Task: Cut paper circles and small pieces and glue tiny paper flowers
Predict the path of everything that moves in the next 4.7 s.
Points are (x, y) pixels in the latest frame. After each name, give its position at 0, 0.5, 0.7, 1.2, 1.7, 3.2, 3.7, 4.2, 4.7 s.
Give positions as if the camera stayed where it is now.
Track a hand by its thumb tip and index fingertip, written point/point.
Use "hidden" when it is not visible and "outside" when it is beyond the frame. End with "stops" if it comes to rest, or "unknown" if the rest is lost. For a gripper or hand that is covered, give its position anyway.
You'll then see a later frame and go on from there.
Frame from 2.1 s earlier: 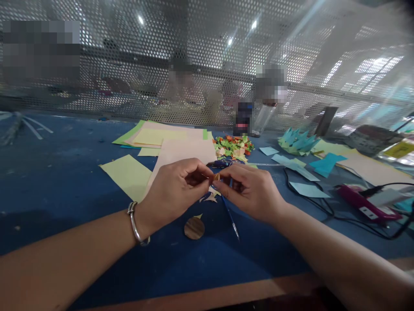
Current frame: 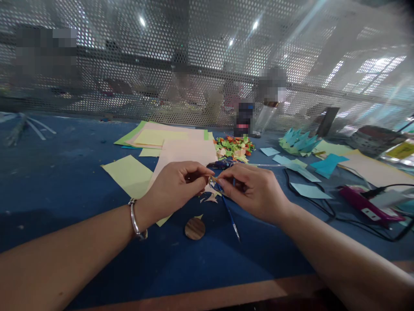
small peach and yellow paper flower: (212, 181) (217, 184) (216, 181) (211, 172) (208, 169) (203, 160) (205, 163) (205, 163) (202, 169)
blue hot glue gun: (223, 164) (223, 164) (223, 164) (223, 164) (234, 167) (270, 112) (306, 93) (261, 137) (240, 157)
left hand: (208, 179)/(215, 178) (214, 186)/(217, 189) (212, 183)/(214, 185) (211, 171)/(206, 181) (207, 168)/(203, 178) (203, 162)/(202, 169) (206, 164)/(201, 172) (204, 165)/(203, 170) (203, 166)/(199, 176)
right hand: (223, 182)/(219, 184) (228, 181)/(227, 186) (229, 179)/(227, 185) (238, 180)/(242, 184) (243, 172)/(248, 175) (276, 132)/(280, 141) (301, 116)/(292, 133) (249, 155)/(257, 165) (237, 171)/(249, 178)

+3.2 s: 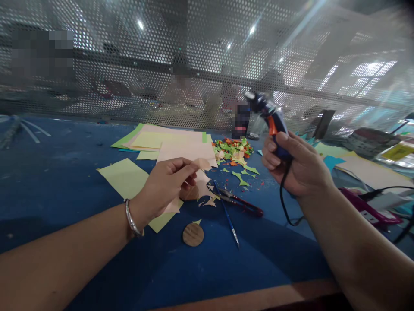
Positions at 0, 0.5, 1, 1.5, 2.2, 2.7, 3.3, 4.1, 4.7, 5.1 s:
small peach and yellow paper flower: (202, 164) (205, 167) (204, 167) (202, 173) (201, 173) (201, 174) (203, 172) (210, 178) (212, 181) (216, 184)
blue hot glue gun: (270, 117) (307, 98) (261, 142) (240, 162) (239, 162) (239, 163) (236, 162) (224, 173) stops
left hand: (202, 166)/(201, 173) (205, 168)/(200, 177) (203, 170)/(202, 175) (202, 170)/(198, 180) (196, 173)/(195, 182) (195, 176)/(195, 184) (204, 172)/(199, 183) (211, 177)/(209, 188) (205, 171)/(211, 187) (215, 185)/(217, 191)
right hand: (276, 136)/(280, 145) (301, 121)/(292, 137) (248, 159)/(257, 169) (236, 175)/(249, 183) (237, 175)/(252, 184) (238, 174)/(253, 184) (230, 171)/(243, 182) (215, 189)/(218, 186) (219, 184)/(224, 191) (219, 188)/(223, 193)

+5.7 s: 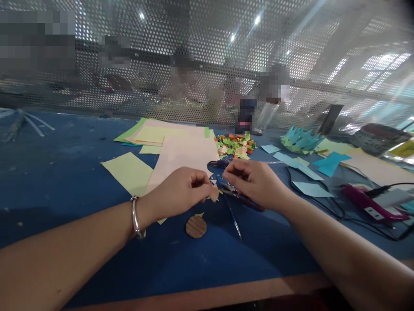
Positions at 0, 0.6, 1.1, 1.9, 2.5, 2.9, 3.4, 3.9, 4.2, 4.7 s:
small peach and yellow paper flower: (213, 194) (214, 208) stops
long yellow paper strip: (132, 174) (132, 174) (132, 174) (132, 174) (126, 187) (123, 114) (201, 178) (212, 167) (175, 141) (144, 215)
left hand: (214, 190)/(214, 200) (186, 171)/(184, 172) (174, 177)/(165, 156) (172, 173)/(160, 166) (140, 183)/(142, 173) (118, 112)/(112, 114) (177, 159)/(164, 166) (222, 198)/(197, 203) (228, 198)/(257, 171) (198, 186)/(196, 184)
right hand: (225, 176)/(227, 183) (224, 184)/(227, 190) (224, 185)/(227, 190) (222, 187)/(225, 192) (223, 187)/(226, 192) (223, 182)/(226, 187) (227, 171)/(221, 171) (235, 159)/(233, 160) (237, 162)/(235, 163) (224, 181)/(225, 184)

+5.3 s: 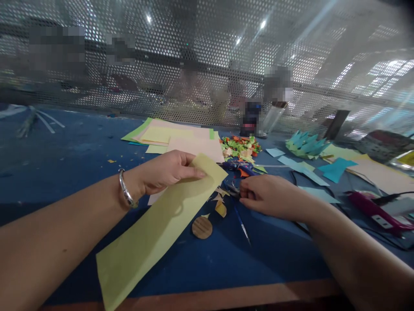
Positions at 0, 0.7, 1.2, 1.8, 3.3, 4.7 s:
long yellow paper strip: (162, 225) (189, 233) (193, 235) (179, 231) (178, 232) (178, 234)
dark red-handled scissors: (239, 194) (243, 201) (242, 193) (237, 165) (235, 168) (235, 168)
left hand: (209, 177)/(210, 178) (231, 178)/(233, 179) (228, 172)/(227, 170) (221, 171)/(219, 166) (219, 172)/(218, 169) (222, 171)/(221, 175)
right hand: (245, 198)/(248, 201) (238, 187)/(238, 189) (230, 170)/(231, 172) (239, 167)/(237, 170) (236, 173)/(237, 176) (236, 173)/(241, 182)

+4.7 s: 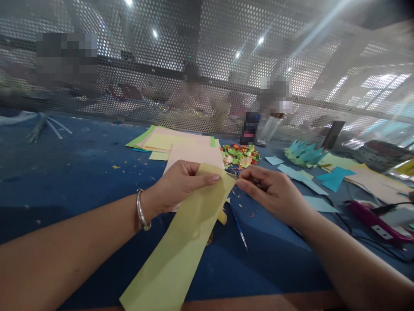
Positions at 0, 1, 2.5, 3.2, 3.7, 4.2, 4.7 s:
long yellow paper strip: (181, 239) (180, 241) (182, 247) (185, 250) (186, 250) (190, 250) (197, 249)
dark red-handled scissors: (235, 177) (235, 178) (234, 181) (235, 183) (236, 185) (239, 186) (242, 186)
left hand: (224, 179)/(222, 183) (224, 183)/(223, 187) (228, 190)/(228, 193) (230, 192)/(230, 197) stops
right hand: (237, 181)/(241, 190) (236, 184)/(240, 191) (234, 187)/(240, 195) stops

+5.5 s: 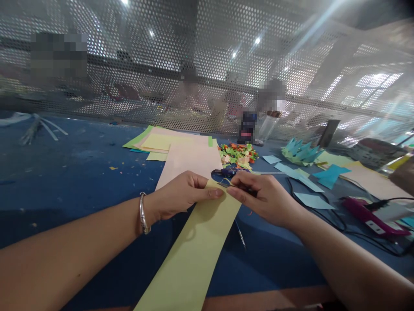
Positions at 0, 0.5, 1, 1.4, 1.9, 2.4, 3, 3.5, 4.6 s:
long yellow paper strip: (195, 248) (195, 248) (194, 249) (194, 249) (194, 249) (194, 249) (193, 250) (191, 251) (187, 251)
left hand: (228, 194)/(228, 202) (229, 196)/(229, 203) (231, 197)/(225, 208) (231, 201)/(226, 208) (230, 199)/(227, 207) (232, 200)/(226, 208) (230, 201)/(228, 208) (231, 205)/(227, 211) (231, 203)/(224, 214)

